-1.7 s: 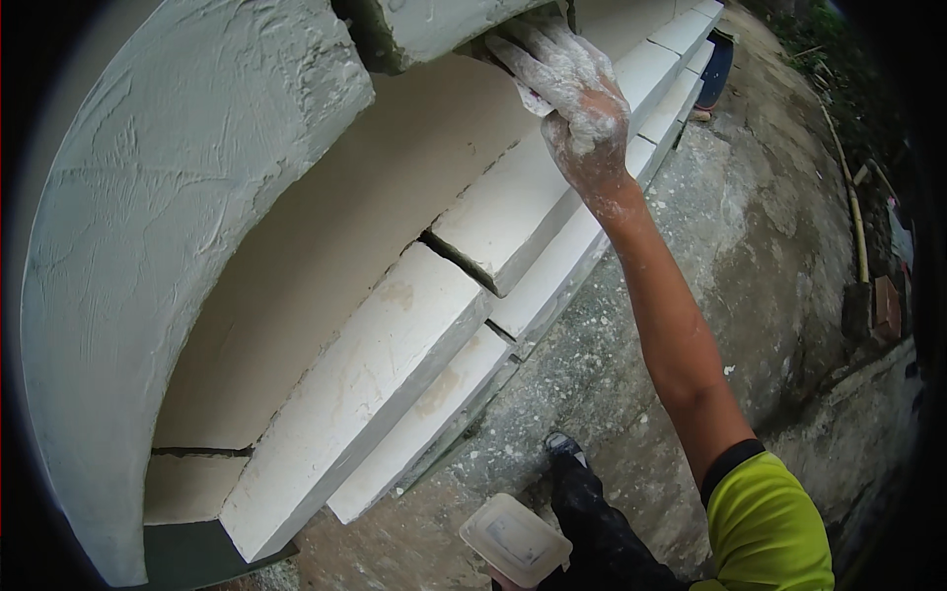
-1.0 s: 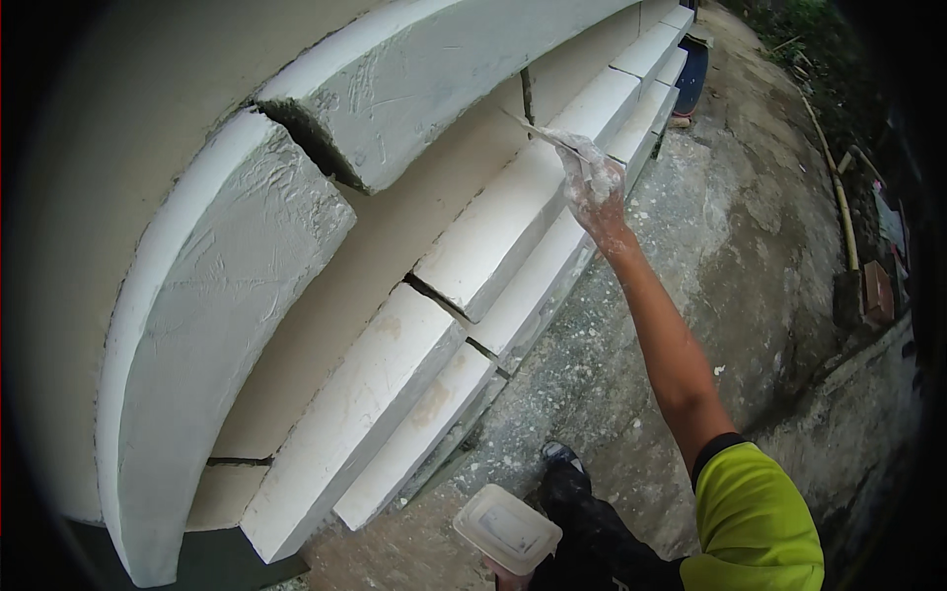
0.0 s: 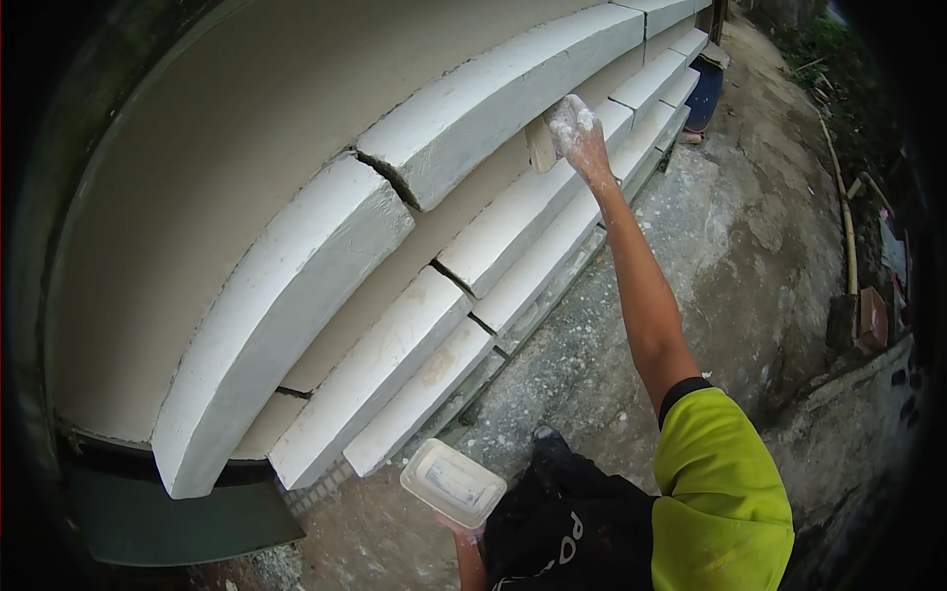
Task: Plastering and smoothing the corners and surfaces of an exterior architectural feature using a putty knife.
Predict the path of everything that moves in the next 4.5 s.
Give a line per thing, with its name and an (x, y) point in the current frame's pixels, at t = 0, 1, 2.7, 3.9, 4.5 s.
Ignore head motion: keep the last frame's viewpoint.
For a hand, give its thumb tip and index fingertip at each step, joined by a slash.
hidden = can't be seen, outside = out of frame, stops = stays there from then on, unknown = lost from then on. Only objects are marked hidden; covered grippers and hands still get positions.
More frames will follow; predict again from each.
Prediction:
rectangular plastic tub: (453, 483) (392, 522) hidden (374, 542) (381, 536)
wide plaster-coated putty knife: (549, 139) (347, 346) (372, 308) (307, 378) (351, 328)
left hand: (424, 500)/(440, 471) (367, 535)/(377, 509) unknown
right hand: (553, 121)/(563, 99) (360, 356)/(345, 335) (363, 339)/(361, 311) (323, 384)/(307, 363) (354, 366)/(348, 349)

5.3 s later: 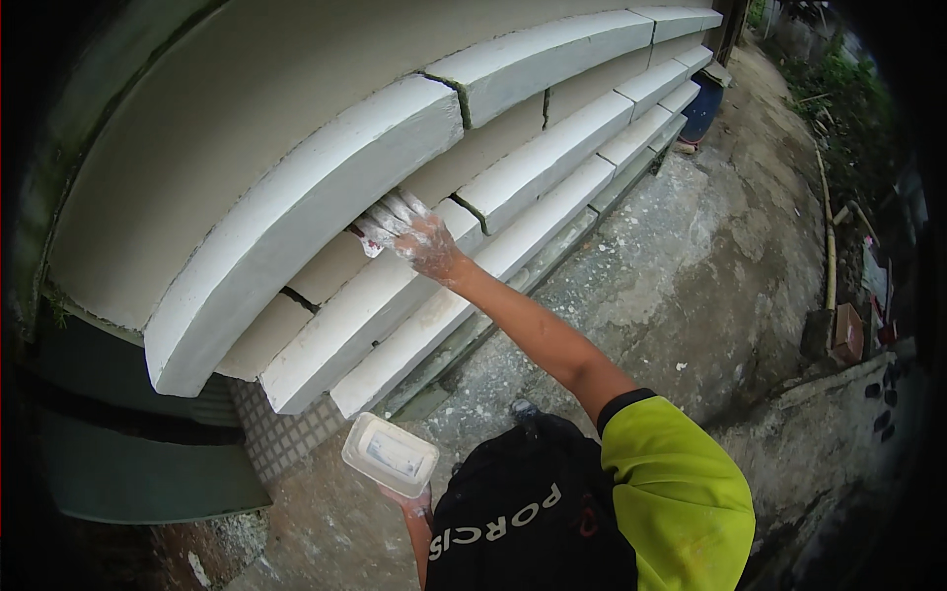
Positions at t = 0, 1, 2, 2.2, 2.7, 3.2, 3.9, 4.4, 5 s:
rectangular plastic tub: (391, 454) (414, 420) (436, 392) (439, 375) (437, 399) (422, 429) (400, 435) (409, 461) (473, 431)
wide plaster-coated putty knife: (373, 226) (451, 191) (490, 205) (478, 265) (422, 394) (413, 427) (401, 447) (482, 444) (588, 359)
left hand: (411, 461)/(388, 448) (444, 427)/(410, 414) (403, 415)/(420, 384) (399, 395)/(423, 368) (397, 417)/(422, 387) (381, 437)/(410, 415) (363, 443)/(392, 421) (370, 467)/(400, 443) (440, 440)/(460, 411)
right hand: (398, 253)/(389, 251) (480, 199)/(468, 178) (511, 216)/(510, 202) (504, 263)/(502, 243) (442, 395)/(434, 372) (425, 422)/(418, 397) (415, 445)/(413, 424) (501, 442)/(490, 420) (610, 356)/(598, 341)

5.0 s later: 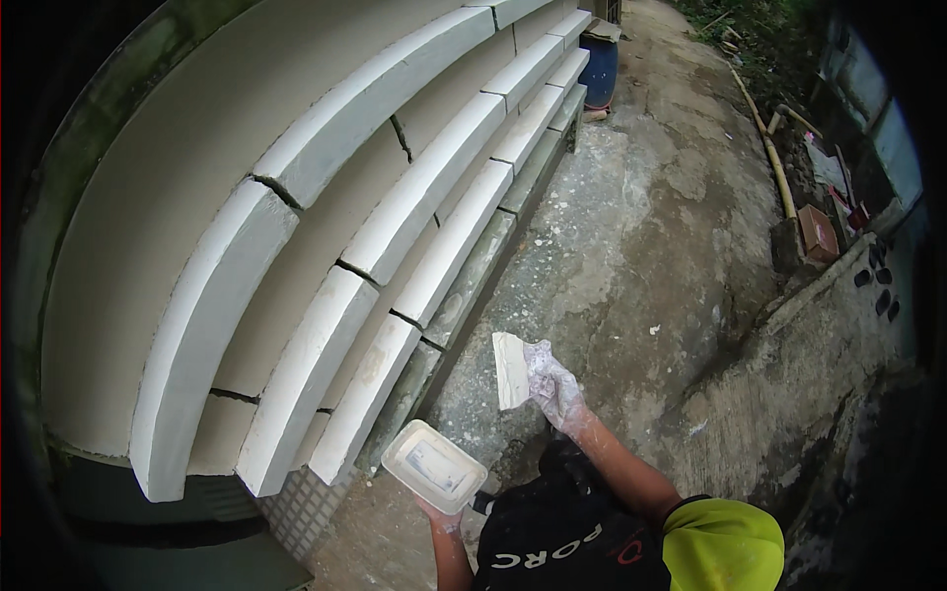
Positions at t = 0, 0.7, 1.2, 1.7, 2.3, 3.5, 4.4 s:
rectangular plastic tub: (434, 467) (459, 388) (464, 335) (475, 286) (486, 272) (489, 277) (507, 257)
wide plaster-coated putty knife: (519, 369) (578, 279) (582, 238) (520, 38) (508, 37) (518, 36) (512, 47)
left hand: (403, 483)/(416, 451) (459, 396)/(446, 375) (466, 342)/(447, 328) (506, 288)/(473, 281) (516, 275)/(489, 266) (514, 280)/(489, 277) (518, 257)/(493, 260)
right hand: (541, 361)/(525, 348) (599, 284)/(589, 272) (594, 249)/(592, 236) (525, 54)/(521, 44) (510, 49)/(502, 41) (521, 44)/(515, 36) (516, 53)/(517, 42)

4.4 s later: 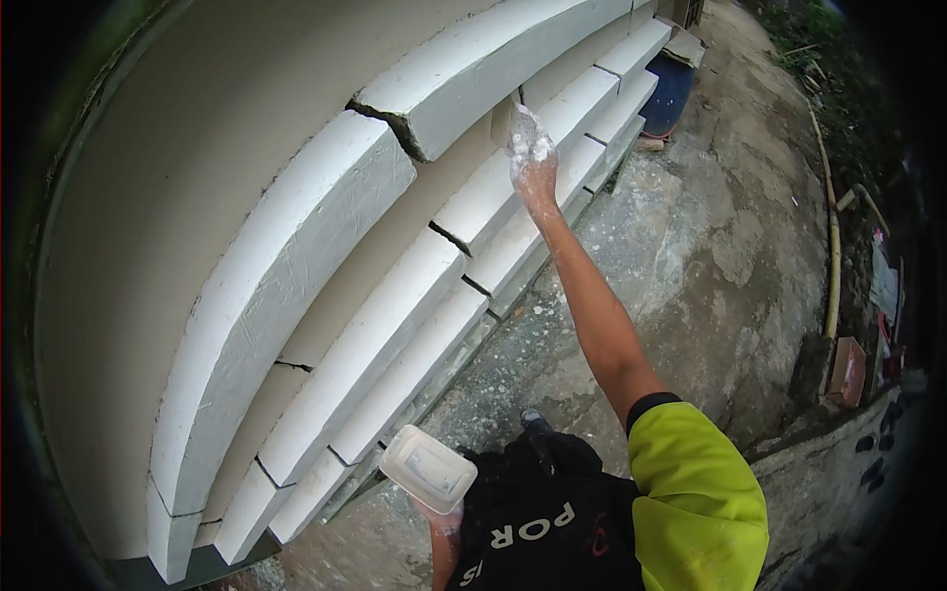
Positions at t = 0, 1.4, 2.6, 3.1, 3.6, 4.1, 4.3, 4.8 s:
rectangular plastic tub: (428, 468) (433, 491) (411, 498) (401, 511) (416, 503) (425, 492) (424, 493) (410, 498)
wide plaster-coated putty knife: (511, 124) (503, 144) (355, 310) (541, 98) (521, 110) (524, 100) (416, 215) (377, 287)
left hand: (435, 481)/(415, 462) (419, 508)/(422, 485) (387, 513)/(397, 489) (379, 531)/(390, 503) (436, 514)/(408, 497) (433, 504)/(413, 488) (407, 510)/(410, 486) (387, 523)/(395, 492)
right hand: (515, 139)/(522, 114) (510, 162)/(514, 139) (372, 329)/(353, 306) (523, 107)/(530, 88) (515, 135)/(519, 109) (514, 127)/(515, 99) (434, 250)/(422, 225) (396, 307)/(390, 279)

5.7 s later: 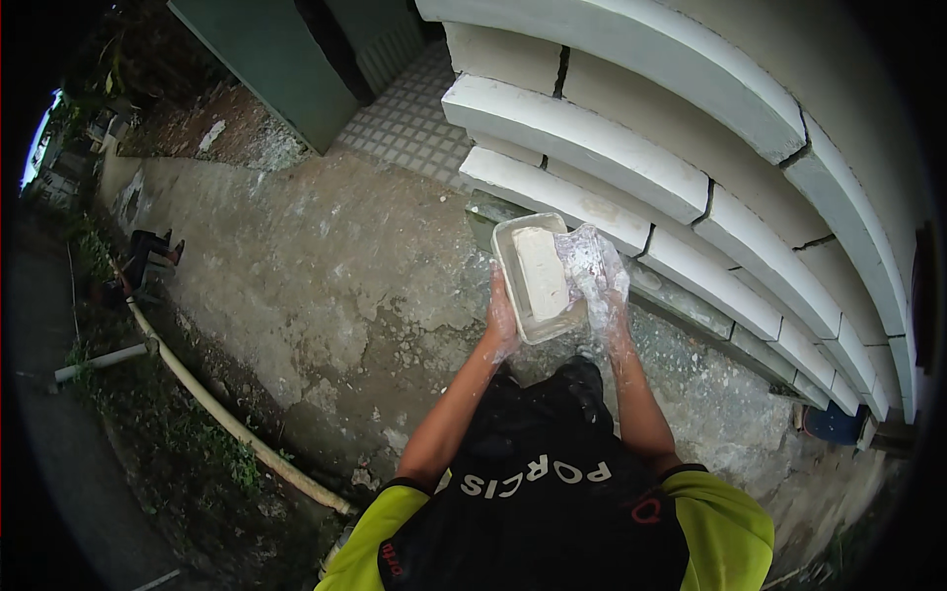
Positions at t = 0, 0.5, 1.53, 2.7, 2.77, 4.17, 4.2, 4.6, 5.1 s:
rectangular plastic tub: (537, 278) (452, 230) (344, 140) (496, 47) (499, 48) hidden hidden (561, 50) (561, 50)
wide plaster-coated putty knife: (555, 270) (457, 210) (429, 147) (542, 68) (542, 65) (570, 31) (566, 34) (556, 25) (574, 56)
left hand: (492, 270)/(527, 261) (418, 228)/(441, 223) (316, 120)/(345, 132) (492, 29)/(500, 41) (497, 31)/(505, 43) (561, 30)/(564, 37) (560, 29)/(563, 36) (552, 21)/(553, 27) (573, 54)/(574, 58)
right hand: (575, 276)/(591, 243) (459, 249)/(451, 232) (440, 145)/(448, 144) (547, 68)/(546, 71) (545, 65)/(546, 69) (578, 29)/(576, 35) (580, 30)/(576, 36) (603, 56)/(603, 58) (597, 79)/(597, 81)

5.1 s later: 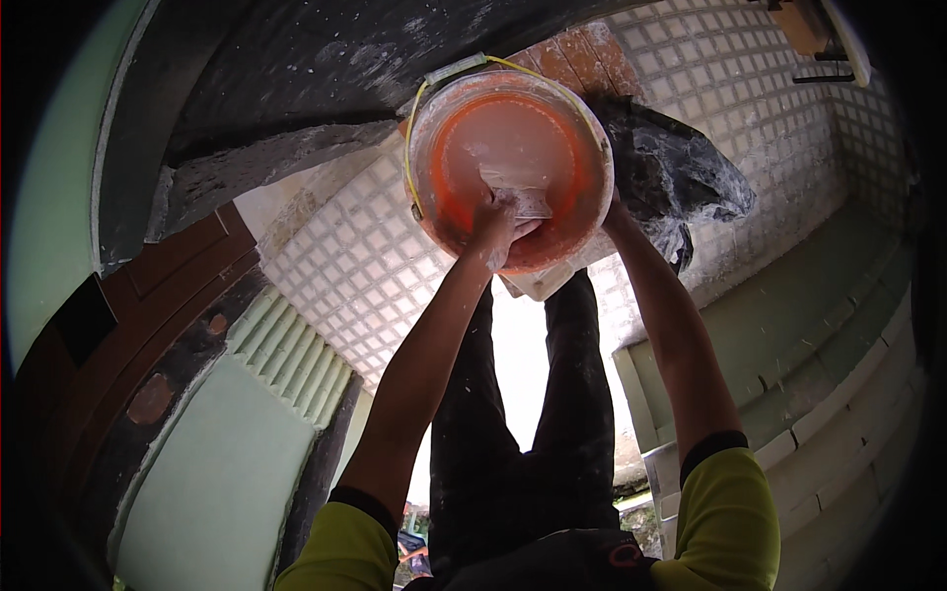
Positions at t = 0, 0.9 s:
left hand: (517, 197)/(513, 183) (502, 194)/(496, 171)
right hand: (593, 163)/(579, 146) (550, 246)/(544, 212)

